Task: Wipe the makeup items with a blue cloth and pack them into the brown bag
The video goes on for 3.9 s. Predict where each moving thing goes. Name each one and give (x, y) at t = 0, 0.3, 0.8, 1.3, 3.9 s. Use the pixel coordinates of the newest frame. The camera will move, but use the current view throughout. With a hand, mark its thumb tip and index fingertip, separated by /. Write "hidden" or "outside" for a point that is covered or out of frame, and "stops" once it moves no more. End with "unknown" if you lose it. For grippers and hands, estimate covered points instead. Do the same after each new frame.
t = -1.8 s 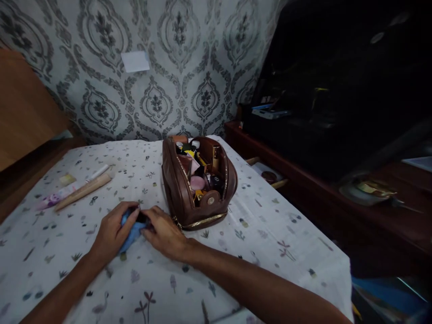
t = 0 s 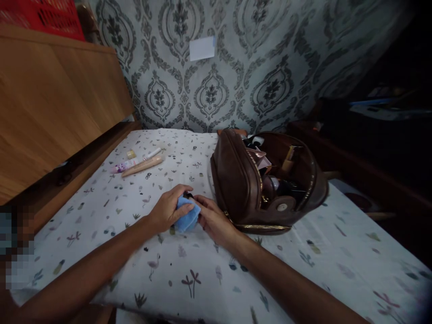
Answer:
blue cloth: (187, 216) (184, 214) (177, 203) (182, 212) (181, 213)
small makeup bottle with black cap: (190, 196) (197, 214) (189, 196) (194, 204) (192, 207)
left hand: (193, 203)/(193, 191) (186, 192)/(189, 201) (185, 189)/(189, 191) (194, 198)/(195, 201) (196, 184)/(193, 195)
right hand: (189, 199)/(189, 204) (193, 197)/(189, 213) (186, 207)/(191, 197) (186, 214)/(190, 197) (191, 214)/(183, 198)

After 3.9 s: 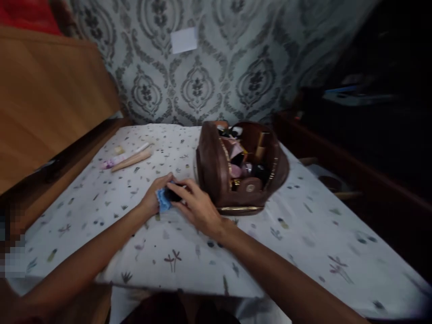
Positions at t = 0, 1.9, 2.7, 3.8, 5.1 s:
blue cloth: (163, 200) (176, 207) (184, 215) (213, 174) (212, 174)
small makeup bottle with black cap: (173, 193) (204, 186) (199, 201) (277, 155) (231, 160)
left hand: (174, 172)/(175, 183) (192, 176)/(191, 191) (203, 175)/(202, 191) (231, 149)/(230, 155) (227, 150)/(227, 157)
right hand: (172, 200)/(163, 186) (209, 194)/(203, 174) (186, 214)/(192, 187) (265, 167)/(273, 141) (235, 156)/(228, 153)

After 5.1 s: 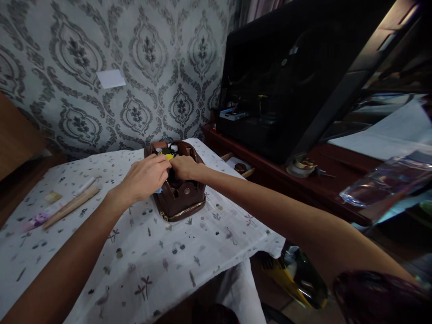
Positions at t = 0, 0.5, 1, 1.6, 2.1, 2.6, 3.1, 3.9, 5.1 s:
blue cloth: (159, 191) (159, 190) (159, 191) (159, 192) (149, 207) hidden hidden (78, 223) (87, 208)
white cosmetic tube: (86, 184) (86, 184) (86, 184) (86, 184) (86, 184) (86, 184) (86, 184) (86, 184) (104, 189)
long beige cosmetic tube: (72, 206) (72, 206) (72, 206) (72, 206) (72, 206) (72, 206) (75, 202) (91, 203) (76, 209)
left hand: (164, 169)/(167, 174) (163, 169)/(166, 173) (163, 170)/(166, 174) (164, 169)/(171, 169) (146, 181)/(157, 171) (99, 204)/(108, 195) (63, 218)/(66, 205) (67, 208)/(76, 204) (98, 194)/(93, 192)
right hand: (175, 170)/(171, 169) (176, 176)/(171, 170) (172, 170)/(170, 169) (179, 166)/(183, 178) (145, 226)/(151, 230) (123, 233)/(125, 241) stops

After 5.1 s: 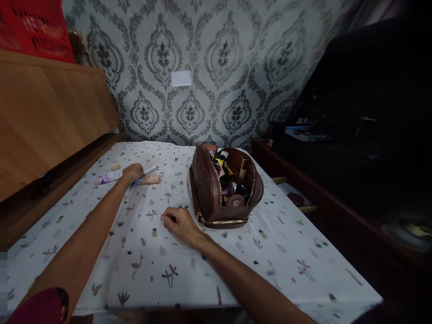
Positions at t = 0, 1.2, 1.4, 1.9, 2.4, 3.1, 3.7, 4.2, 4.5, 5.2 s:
blue cloth: (134, 183) (150, 182) hidden hidden hidden (146, 215) (140, 217) (139, 216) (140, 217) (140, 219)
white cosmetic tube: (149, 171) hidden hidden (181, 183) (168, 199) (159, 212) (160, 214) (160, 209) stops
left hand: (145, 174)/(141, 171) (162, 178)/(161, 177) (165, 176)/(165, 176) (178, 181)/(175, 184) (161, 199)/(163, 197) (153, 214)/(156, 211) (152, 213)/(152, 215) (152, 210)/(159, 203) (154, 208)/(155, 205) (155, 202)/(150, 212)
right hand: (163, 218)/(163, 226) (163, 218)/(162, 224) (163, 219)/(162, 225) (163, 217)/(163, 224) (169, 210)/(165, 210) (167, 218)/(165, 215) stops

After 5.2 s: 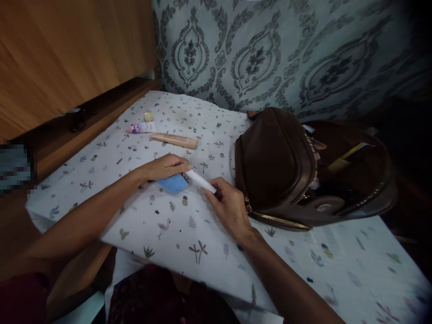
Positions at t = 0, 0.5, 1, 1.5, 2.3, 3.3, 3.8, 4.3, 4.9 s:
blue cloth: (173, 184) (173, 184) (188, 192) (190, 194) (216, 196) (201, 194) (205, 193) (205, 197) (204, 200)
white cosmetic tube: (200, 181) (199, 183) (200, 174) (201, 178) (232, 178) (219, 184) (331, 141) (337, 123) (321, 131)
left hand: (195, 169)/(184, 178) (193, 172)/(185, 176) (212, 175)/(205, 169) (213, 162)/(200, 171) (245, 141)/(231, 161) (227, 160)/(220, 163) (226, 158)/(222, 164) (232, 168)/(223, 176) (233, 175)/(223, 181)
right hand: (206, 189)/(205, 190) (204, 189)/(203, 192) (198, 189)/(199, 195) (194, 192)/(200, 194) (226, 196)/(228, 185) (217, 197)/(219, 194) (334, 170)/(320, 155) (358, 135)/(341, 131) (348, 135)/(328, 135)

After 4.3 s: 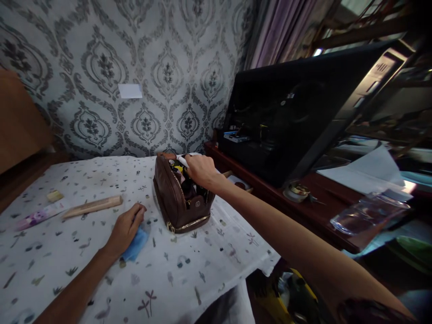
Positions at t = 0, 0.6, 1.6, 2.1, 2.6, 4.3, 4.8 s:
white cosmetic tube: (182, 161) (182, 165) (177, 165) (179, 163) (181, 161) hidden (188, 172)
left hand: (144, 210)/(144, 217) (148, 214)/(147, 221) (150, 217)/(150, 223) stops

